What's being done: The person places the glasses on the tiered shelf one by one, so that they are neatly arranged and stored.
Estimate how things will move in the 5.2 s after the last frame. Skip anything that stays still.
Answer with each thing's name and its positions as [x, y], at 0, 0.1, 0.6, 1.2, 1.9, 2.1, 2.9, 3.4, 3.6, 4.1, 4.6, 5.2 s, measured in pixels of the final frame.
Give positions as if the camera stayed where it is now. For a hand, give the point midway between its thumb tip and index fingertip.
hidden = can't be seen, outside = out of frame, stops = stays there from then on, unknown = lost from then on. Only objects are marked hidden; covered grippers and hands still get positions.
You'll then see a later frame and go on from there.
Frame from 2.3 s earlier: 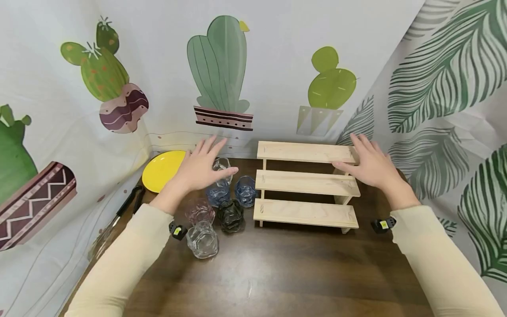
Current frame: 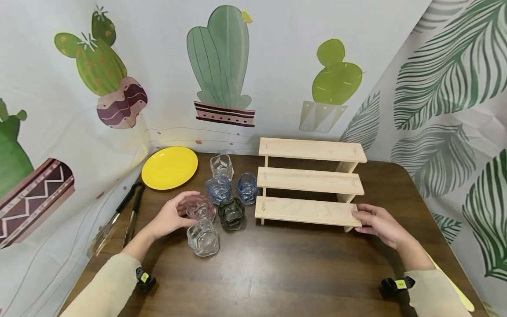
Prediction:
pink glass: [200, 210] [200, 210] [193, 207] [184, 197] [210, 168] [226, 161] [306, 135] [336, 140] stops
left hand: [198, 208] [198, 208] [195, 206] [185, 194] [209, 164] [224, 154] [307, 129] [338, 132] [342, 134] [340, 135] [333, 129] [280, 149]

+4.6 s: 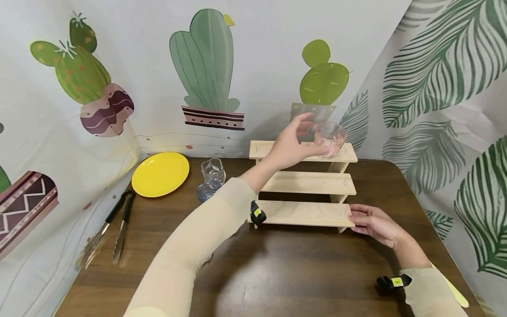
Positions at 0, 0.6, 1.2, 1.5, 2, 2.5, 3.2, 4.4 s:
clear glass: [188, 248] [188, 248] [188, 248] [188, 248] [189, 247] [191, 247] [200, 243] [250, 170]
left hand: [322, 131] [268, 152] [209, 215] [198, 236] [197, 245] [197, 246] [206, 243] [255, 170]

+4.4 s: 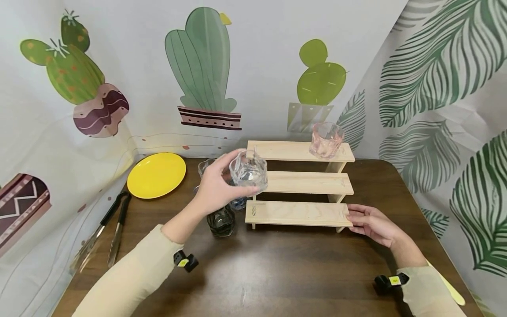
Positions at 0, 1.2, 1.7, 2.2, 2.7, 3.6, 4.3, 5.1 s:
clear glass: [249, 171] [280, 135] stops
left hand: [253, 170] [283, 131] [283, 133] [283, 133] [268, 129] [202, 177] [210, 193] [207, 196]

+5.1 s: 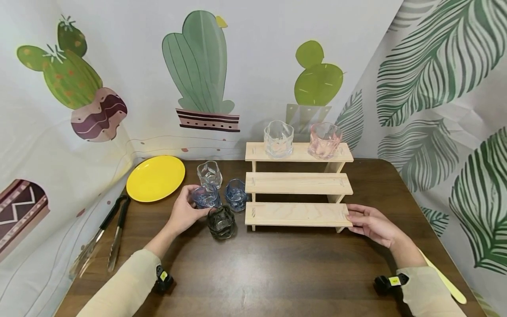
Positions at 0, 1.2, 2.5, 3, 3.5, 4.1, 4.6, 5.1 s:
blue glass: [205, 199] [199, 182] [299, 177] [324, 175] stops
left hand: [206, 199] [200, 183] [302, 179] [326, 176] [329, 174] [327, 172] [309, 179] [259, 193]

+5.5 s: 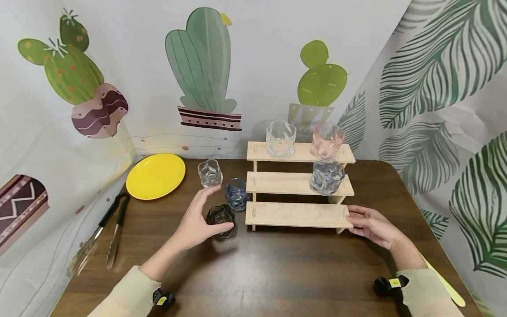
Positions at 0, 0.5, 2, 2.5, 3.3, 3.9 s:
dark green glass: [221, 219] [220, 219] [227, 206] [255, 190] [282, 173] [281, 173]
left hand: [228, 206] [224, 218] [232, 207] [259, 190] [285, 171] [285, 170]

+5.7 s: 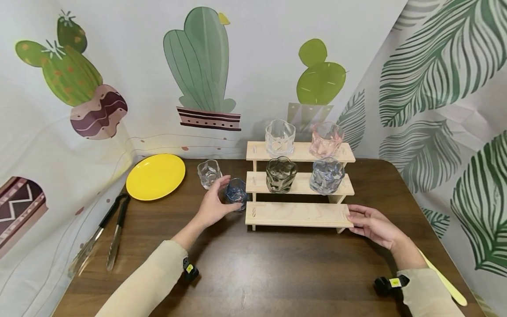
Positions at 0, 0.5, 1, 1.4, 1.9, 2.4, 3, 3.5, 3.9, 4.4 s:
blue glass: [235, 194] [234, 192] [231, 190] [227, 192] [227, 200] [248, 211] [296, 218] [323, 215] [330, 214] [331, 213]
left hand: [236, 191] [239, 193] [234, 192] [231, 193] [230, 201] [250, 212] [300, 220] [327, 216] [333, 213] [333, 212]

